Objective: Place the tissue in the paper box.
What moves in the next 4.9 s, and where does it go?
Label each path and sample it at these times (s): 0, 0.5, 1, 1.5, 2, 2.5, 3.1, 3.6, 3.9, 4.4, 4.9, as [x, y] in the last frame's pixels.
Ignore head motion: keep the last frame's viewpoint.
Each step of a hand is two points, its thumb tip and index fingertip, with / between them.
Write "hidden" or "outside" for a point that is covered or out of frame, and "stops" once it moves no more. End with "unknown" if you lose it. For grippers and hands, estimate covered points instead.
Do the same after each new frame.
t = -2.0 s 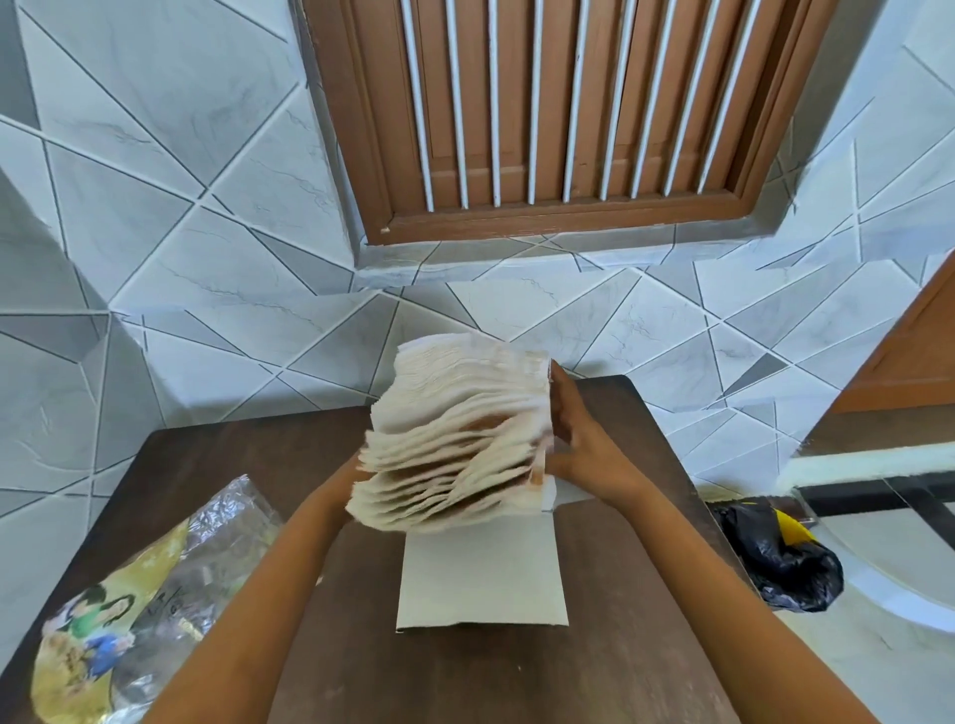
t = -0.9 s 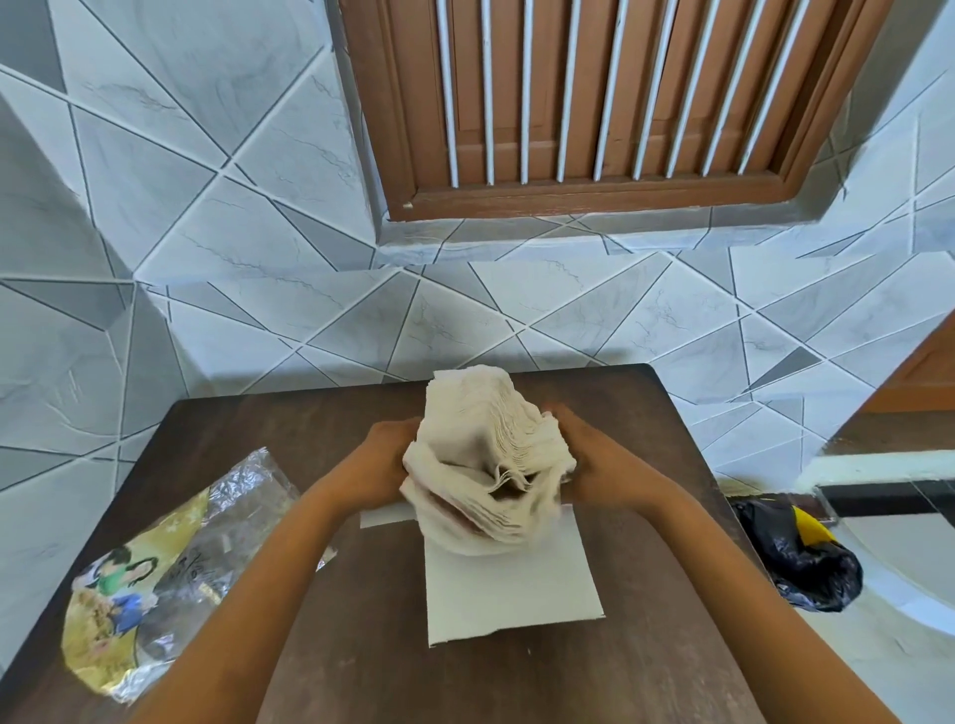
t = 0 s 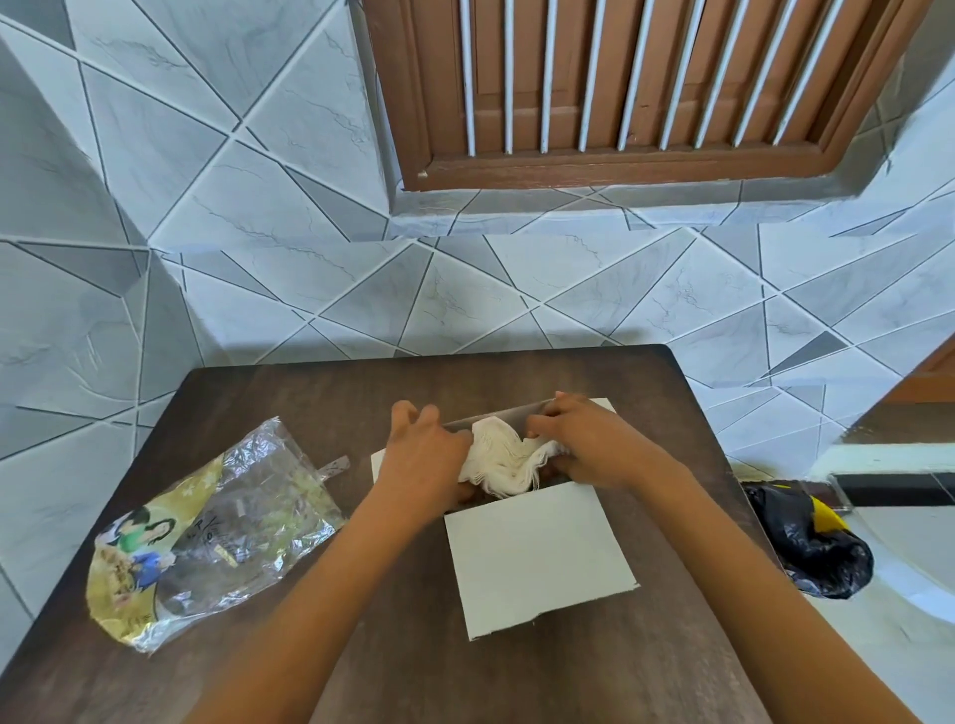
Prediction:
stack of white tissues: [504, 458] [510, 462] [520, 469] [523, 461] [524, 445] [522, 447] [524, 454] [524, 455] [524, 455] [524, 455] [508, 443]
black and orange paper box: [515, 481] [523, 485] [533, 486] [532, 476] [530, 466] [527, 467] [527, 467] [527, 467] [524, 473] [525, 466] [506, 448]
left hand: [477, 470]/[462, 443] [494, 477]/[506, 401] [480, 468]/[476, 463] [464, 455]/[469, 450] [494, 425]/[502, 417] [480, 460]/[485, 461] [492, 427]/[498, 423] [407, 399]/[410, 376] [439, 431]/[450, 419] [462, 443]/[451, 426] [455, 455]/[445, 400]
right hand: [546, 458]/[523, 433] [529, 456]/[517, 431] [542, 454]/[523, 437] [563, 446]/[540, 434] [550, 451]/[535, 411] [568, 472]/[548, 460] [566, 458]/[560, 442] [600, 429]/[643, 378] [618, 439]/[640, 405] [588, 464]/[588, 446] [563, 479]/[571, 443]

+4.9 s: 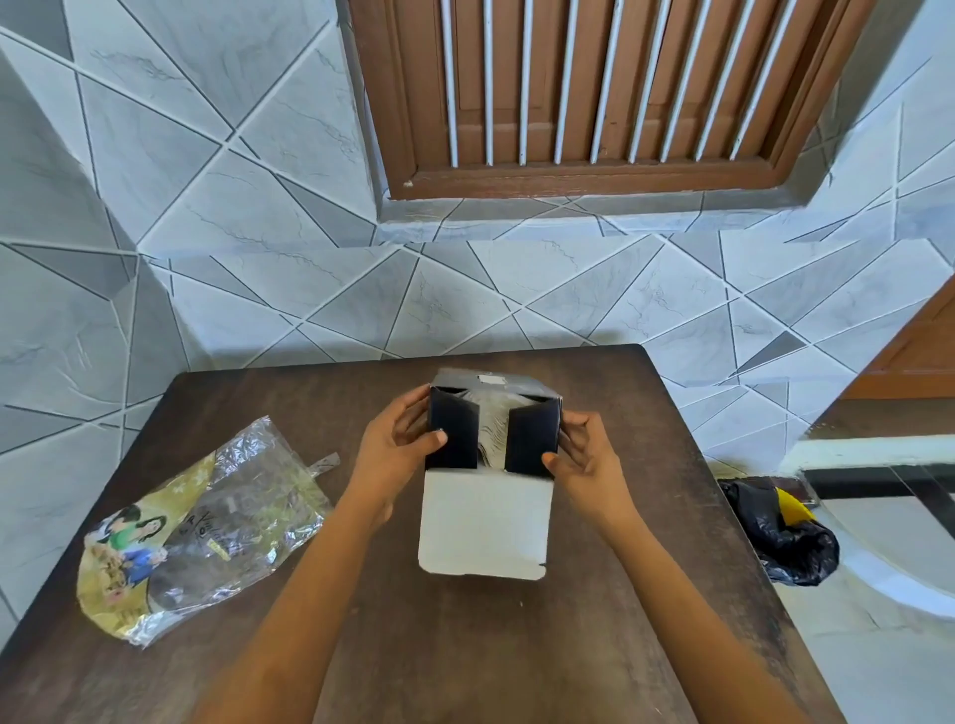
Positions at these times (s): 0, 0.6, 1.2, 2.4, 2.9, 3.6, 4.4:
black and orange paper box: [492, 433] [475, 446] [443, 484] [439, 514] [442, 513] [443, 501] [412, 423]
left hand: [444, 439]/[434, 388] [451, 520]/[444, 475] [417, 448]/[397, 406] [446, 532]/[434, 449] [434, 524]/[393, 460] [436, 513]/[369, 447] [374, 462]/[350, 422]
right hand: [546, 460]/[552, 426] [533, 495]/[537, 456] [481, 475]/[511, 411] [532, 462]/[535, 471] [533, 463]/[526, 456] [505, 476]/[500, 455] [450, 442]/[478, 399]

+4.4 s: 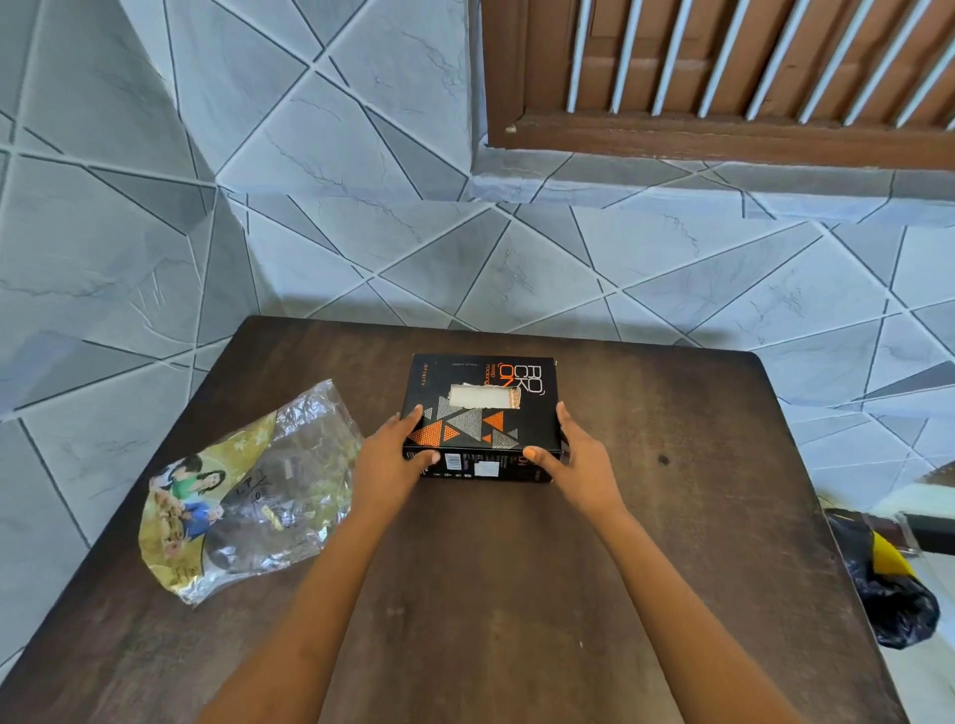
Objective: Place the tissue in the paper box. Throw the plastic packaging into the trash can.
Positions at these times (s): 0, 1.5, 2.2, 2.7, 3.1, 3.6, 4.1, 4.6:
black and orange paper box: [483, 415] [475, 377] [475, 377] [475, 377] [475, 377] hidden hidden hidden
clear and yellow plastic packaging: [251, 493] [285, 477] [349, 503] [713, 568] outside outside outside [908, 576]
left hand: [437, 454]/[417, 404] [268, 508]/[217, 475] [328, 512]/[343, 499] [699, 622]/[692, 490] outside outside outside [894, 566]/[899, 564]
right hand: [525, 447]/[561, 400] [337, 488]/[358, 444] [347, 542]/[361, 425] [707, 586]/[701, 590] outside outside outside [930, 588]/[916, 567]

